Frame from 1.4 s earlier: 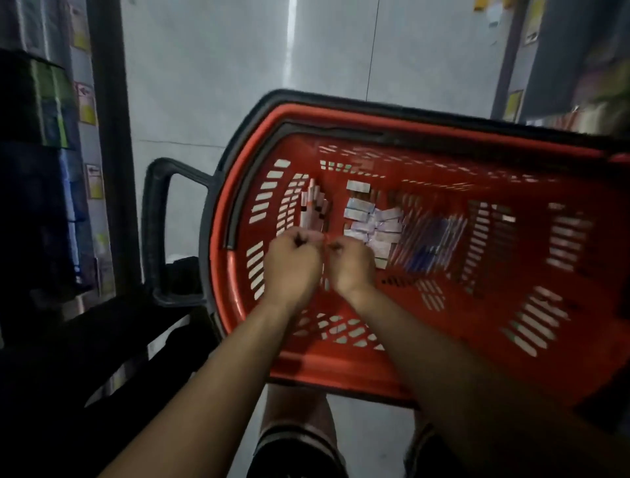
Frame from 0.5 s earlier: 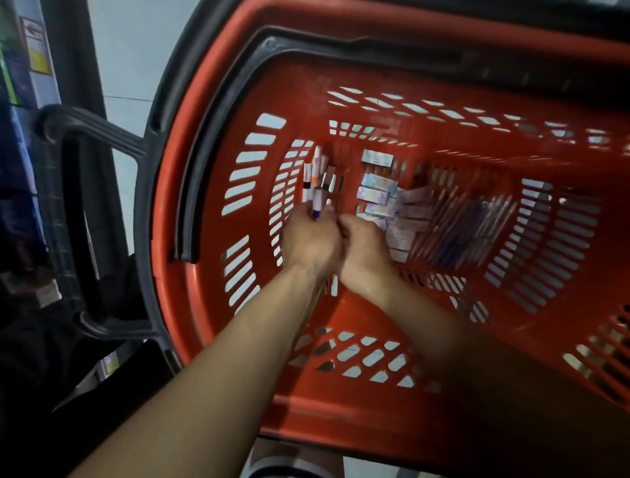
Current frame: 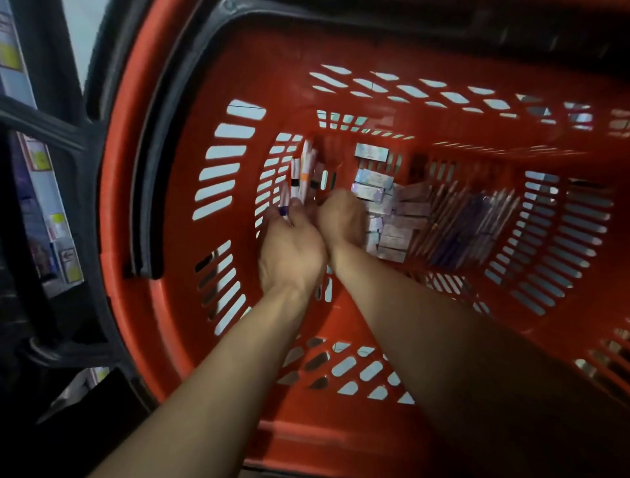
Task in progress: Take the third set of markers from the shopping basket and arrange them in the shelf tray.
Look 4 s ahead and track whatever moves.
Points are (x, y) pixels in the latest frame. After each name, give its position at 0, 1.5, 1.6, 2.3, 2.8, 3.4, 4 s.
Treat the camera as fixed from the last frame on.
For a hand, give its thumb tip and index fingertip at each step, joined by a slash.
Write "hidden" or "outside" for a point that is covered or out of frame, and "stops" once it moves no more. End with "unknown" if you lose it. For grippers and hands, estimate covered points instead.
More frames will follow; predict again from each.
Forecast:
white marker with orange band: (305, 174) (305, 174) (305, 174) (293, 224) (298, 216) (300, 213) (291, 211)
white marker with purple band: (285, 201) hidden hidden hidden hidden hidden (273, 190)
white marker with green band: hidden (295, 197) (301, 200) (285, 212) (288, 211) (288, 212) (278, 209)
left hand: (287, 194)/(280, 199) (304, 196)/(305, 192) (306, 194)/(309, 199) (312, 206)/(301, 218) (312, 199)/(304, 213) (316, 207)/(318, 230) (298, 201)/(293, 201)
right hand: (313, 193)/(321, 208) (335, 212)/(325, 216) (321, 199)/(320, 215) (330, 249)/(322, 255) (302, 198)/(311, 202) (334, 247)/(323, 245) (302, 201)/(313, 210)

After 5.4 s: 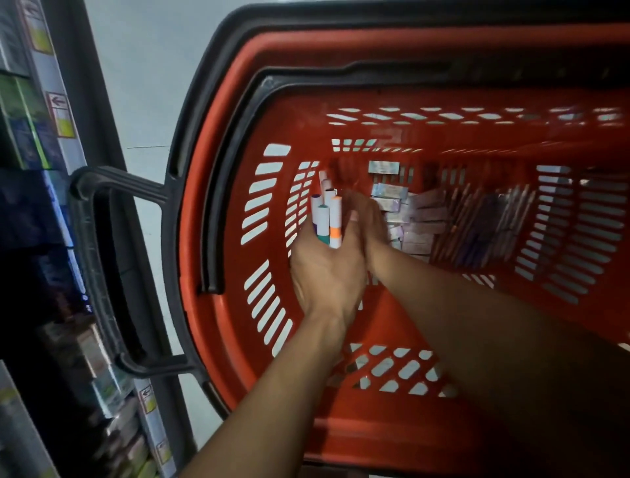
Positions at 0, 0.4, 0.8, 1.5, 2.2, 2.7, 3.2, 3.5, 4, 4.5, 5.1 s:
white marker with black band: (331, 200) (380, 259) hidden hidden hidden hidden hidden hidden hidden hidden hidden
white marker with orange band: (336, 225) (358, 286) hidden hidden hidden hidden hidden hidden hidden hidden hidden
white marker with purple band: (316, 212) (329, 254) hidden hidden hidden hidden hidden hidden hidden hidden hidden
white marker with green band: (323, 226) (336, 287) hidden hidden hidden hidden hidden hidden hidden hidden hidden
left hand: (351, 209)/(345, 223) (400, 264)/(390, 294) unknown
right hand: (334, 196)/(331, 205) (405, 250)/(416, 253) unknown

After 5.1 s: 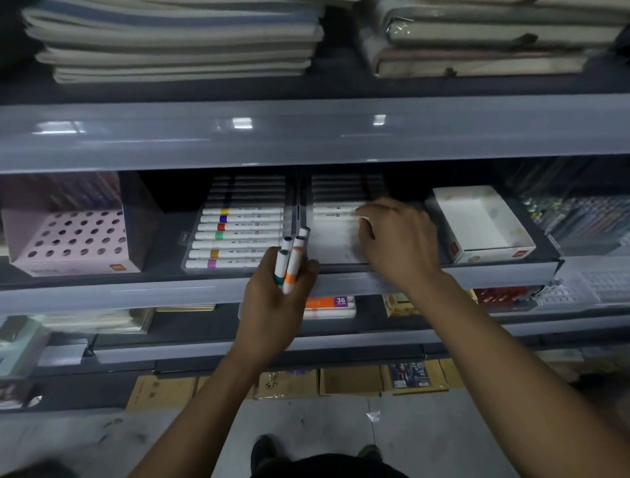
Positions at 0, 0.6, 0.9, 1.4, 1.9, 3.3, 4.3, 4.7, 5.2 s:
white marker with pale grey band: (301, 246) (324, 279) (345, 253) (343, 248) (341, 224) stops
white marker with black band: (298, 246) (306, 278) (292, 268) (281, 238) (291, 243) (298, 239) (348, 249) (340, 254) (337, 229)
white marker with orange band: (292, 270) (293, 292) (281, 278) (273, 256) (282, 262) (288, 259) (286, 247) (298, 244) (300, 255)
white marker with purple band: (286, 246) (280, 246) (277, 246) (262, 240) (275, 241) (280, 237) (264, 246) (276, 241) (291, 240)
white marker with green band: (281, 268) (281, 271) (268, 268) (255, 257) (268, 262) (274, 259) (255, 255) (270, 250) (283, 261)
left hand: (312, 263)/(305, 273) (315, 261)/(337, 282) (305, 264)/(317, 266) (302, 256)/(298, 259) (297, 255)/(291, 281) (310, 253)/(301, 276) (292, 242)/(305, 269) (308, 244)/(306, 267) (306, 253)/(300, 280)
right hand: (369, 221)/(359, 218) (325, 249)/(322, 262) (360, 230)/(355, 238) (352, 253)/(348, 238) (361, 228)/(361, 219) (374, 234)/(355, 221) (369, 247)/(368, 240) (349, 256)/(344, 248) (369, 240)/(358, 229)

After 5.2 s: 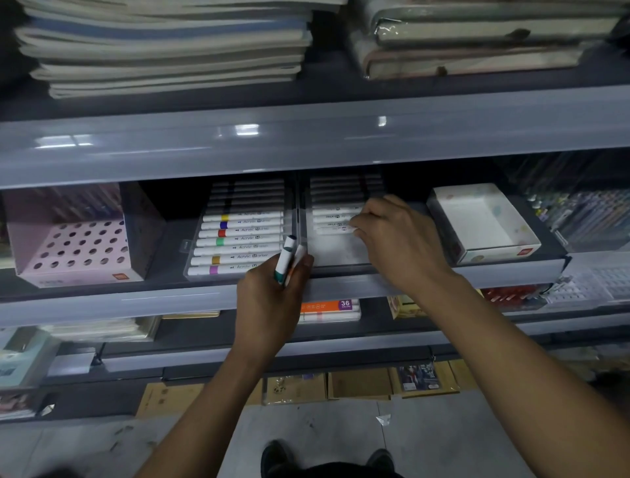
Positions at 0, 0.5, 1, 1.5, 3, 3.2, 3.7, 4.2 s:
white marker with orange band: (298, 259) (295, 258) (295, 257) (311, 289) (336, 241) stops
white marker with purple band: (290, 244) (289, 245) (277, 246) (290, 250) (296, 241) (300, 240) (314, 249) (349, 247)
white marker with green band: (282, 266) (281, 265) (269, 261) (280, 262) (286, 262) (290, 260) (299, 264) (296, 267)
left hand: (305, 257)/(301, 285) (303, 257)/(300, 284) (286, 260)/(309, 268) (299, 258)/(322, 289) (298, 255)/(296, 283) (312, 248)/(308, 269) (315, 253)/(328, 295) (319, 260)/(328, 286)
right hand: (370, 242)/(359, 232) (372, 244)/(356, 236) (361, 234)/(352, 227) (335, 241)/(333, 244) (377, 260)/(356, 245) (367, 245)/(354, 231) (343, 243)/(339, 241) (376, 218)/(372, 224)

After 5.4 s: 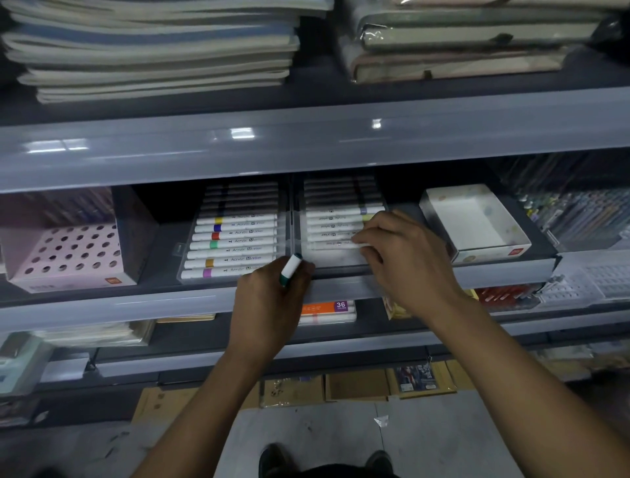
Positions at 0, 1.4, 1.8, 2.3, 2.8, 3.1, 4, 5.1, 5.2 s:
white marker with green band: (289, 271) (338, 256) (340, 246) (334, 255) (334, 260) (349, 263) (349, 263) hidden hidden
left hand: (306, 263)/(302, 286) (314, 270)/(314, 265) (305, 252)/(314, 269) (289, 261)/(299, 265) (289, 267)/(299, 270) (289, 269)/(300, 268) (257, 345)/(251, 328) outside outside
right hand: (370, 250)/(358, 241) (384, 226)/(382, 247) (363, 250)/(360, 231) (360, 257)/(352, 245) (371, 274)/(360, 255) (374, 278)/(363, 258) (314, 347)/(311, 328) outside outside

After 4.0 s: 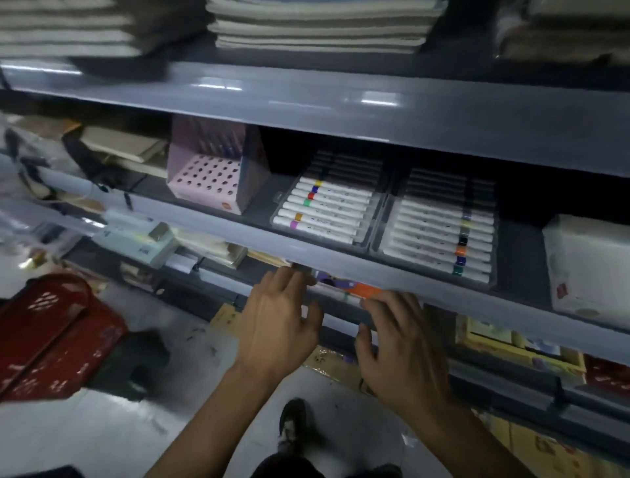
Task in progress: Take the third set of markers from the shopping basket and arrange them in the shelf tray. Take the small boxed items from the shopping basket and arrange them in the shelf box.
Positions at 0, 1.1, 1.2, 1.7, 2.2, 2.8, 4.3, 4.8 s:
left hand: (312, 301)/(312, 284) outside outside outside outside outside (50, 358)/(59, 356) (54, 362)/(60, 360)
right hand: (362, 326)/(365, 309) (36, 382)/(50, 364) (5, 384)/(35, 361) outside outside outside (69, 342)/(69, 344) (86, 345)/(86, 342)

